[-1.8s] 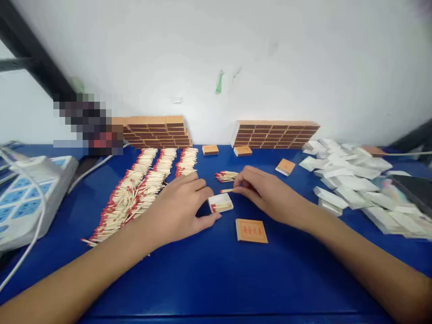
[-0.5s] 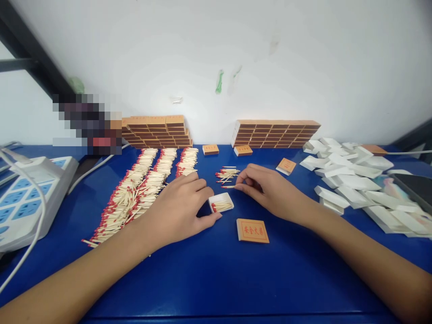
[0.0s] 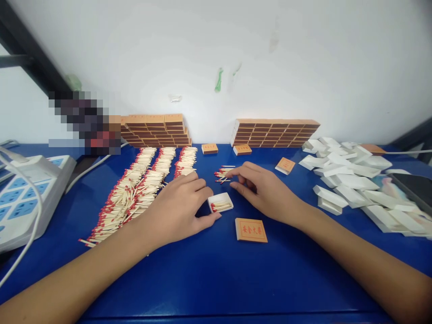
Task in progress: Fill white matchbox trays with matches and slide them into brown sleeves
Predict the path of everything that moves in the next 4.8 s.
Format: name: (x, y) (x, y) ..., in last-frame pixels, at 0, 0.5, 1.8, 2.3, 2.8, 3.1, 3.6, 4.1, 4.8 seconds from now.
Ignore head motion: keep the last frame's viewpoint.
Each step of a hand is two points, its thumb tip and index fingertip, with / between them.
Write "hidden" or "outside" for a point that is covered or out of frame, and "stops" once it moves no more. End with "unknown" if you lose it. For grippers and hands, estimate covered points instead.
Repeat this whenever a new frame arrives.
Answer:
small bunch of matches: hidden hidden hidden (229, 185) (230, 187) (229, 190) (229, 192) (229, 191) (223, 206)
right hand: (233, 185)/(226, 180) (231, 183)/(235, 186) (229, 196)/(228, 199) (237, 182)/(240, 185) (239, 185)/(243, 190) (238, 193)/(242, 196) (237, 191)/(242, 195) (239, 189)/(242, 193) (232, 202)/(235, 207)

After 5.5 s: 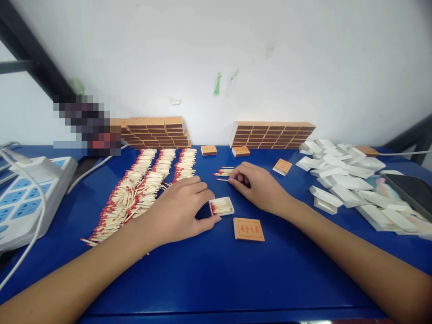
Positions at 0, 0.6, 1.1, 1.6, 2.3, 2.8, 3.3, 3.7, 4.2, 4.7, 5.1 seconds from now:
white matchbox tray: (221, 207) (222, 207) (221, 206) (218, 202) (219, 202) (219, 200) stops
left hand: (219, 215)/(212, 205) (218, 216)/(211, 205) (218, 216)/(211, 205) (216, 210)/(209, 200) (217, 210)/(209, 200) (217, 209)/(210, 200) (216, 208)/(210, 199) (214, 205)/(206, 196) stops
right hand: (231, 179)/(233, 183) (229, 178)/(221, 174) (228, 178)/(222, 177) (230, 180)/(232, 183) (230, 177)/(226, 176) (226, 175)/(224, 176) (224, 175)/(225, 178) (225, 183)/(227, 187) (231, 174)/(231, 177) (225, 192)/(226, 195) (231, 175)/(234, 178)

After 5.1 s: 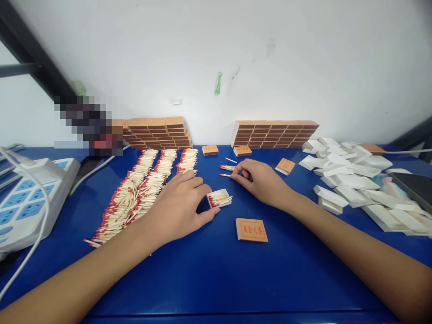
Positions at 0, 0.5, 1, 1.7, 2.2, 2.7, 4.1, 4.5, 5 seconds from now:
small bunch of matches: hidden hidden (225, 176) (223, 178) (224, 182) (220, 194) hidden hidden hidden
red-tipped match: hidden hidden hidden hidden hidden hidden (225, 181) (225, 190) (223, 197)
right hand: (232, 175)/(236, 178) (230, 181)/(230, 183) (235, 174)/(238, 176) (230, 180)/(233, 181) (231, 181)/(235, 185) (231, 188)/(224, 184) (235, 180)/(238, 183) (234, 189)/(236, 192) (232, 193)/(233, 196)

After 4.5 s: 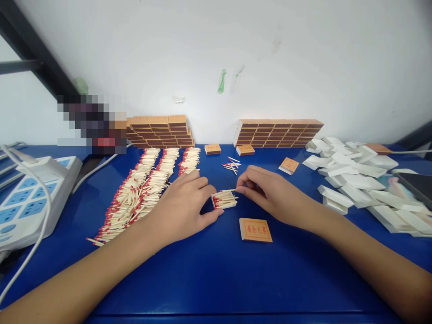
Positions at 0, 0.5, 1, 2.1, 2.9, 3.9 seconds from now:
right hand: (238, 189)/(240, 192) (236, 193)/(238, 196) (234, 199)/(237, 201) (231, 198)/(233, 202) (233, 211)/(235, 210) (233, 173)/(241, 173)

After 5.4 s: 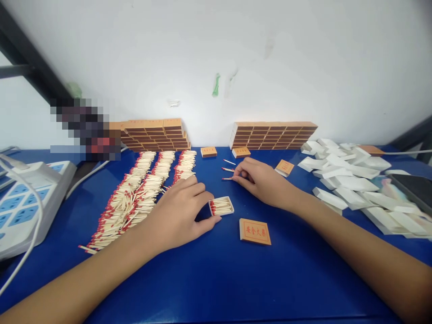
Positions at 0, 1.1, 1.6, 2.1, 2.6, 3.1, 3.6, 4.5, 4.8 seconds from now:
red-tipped match: (227, 178) (232, 186) (230, 186) hidden hidden hidden hidden hidden hidden
pair of red-tipped matches: (229, 165) (229, 165) (229, 165) (229, 165) (229, 165) (228, 165) (226, 165) (229, 175) (233, 179)
right hand: (235, 178)/(237, 179) (241, 179)/(245, 185) (234, 185)/(236, 184) (236, 174)/(238, 174) (229, 194)/(233, 199) (231, 169)/(233, 165) (231, 166)/(233, 171) (234, 172)/(238, 177) (255, 236)/(252, 210)

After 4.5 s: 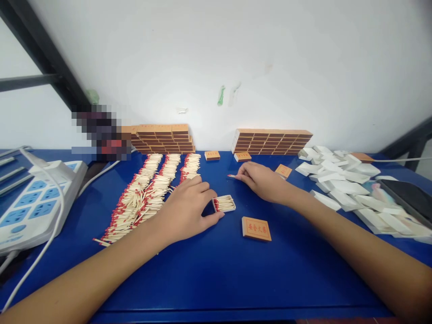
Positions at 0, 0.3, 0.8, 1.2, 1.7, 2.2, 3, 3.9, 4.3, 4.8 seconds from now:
white matchbox tray: (224, 204) (221, 200) (221, 201) (222, 202) (218, 195) (219, 197) (219, 195) (213, 194) (216, 192) (214, 197)
brown matchbox sleeve: (257, 229) (257, 229) (257, 229) (257, 229) (245, 214) (240, 194) (237, 191) (234, 192) (236, 189) (230, 193)
left hand: (222, 212)/(216, 202) (220, 207)/(214, 197) (219, 210)/(214, 197) (220, 211)/(215, 200) (217, 203)/(210, 193) (216, 204)/(213, 193) (220, 206)/(217, 189) (220, 196)/(221, 192) (219, 186)/(222, 188) (219, 183)/(224, 175)
right hand: (236, 174)/(240, 179) (257, 233)/(254, 209) (235, 195)/(234, 201) (232, 195)/(231, 197) (249, 230)/(246, 211) (238, 206)/(237, 193) (234, 202)/(231, 188) (230, 204)/(229, 188) (231, 202)/(231, 185) (222, 208)/(225, 187)

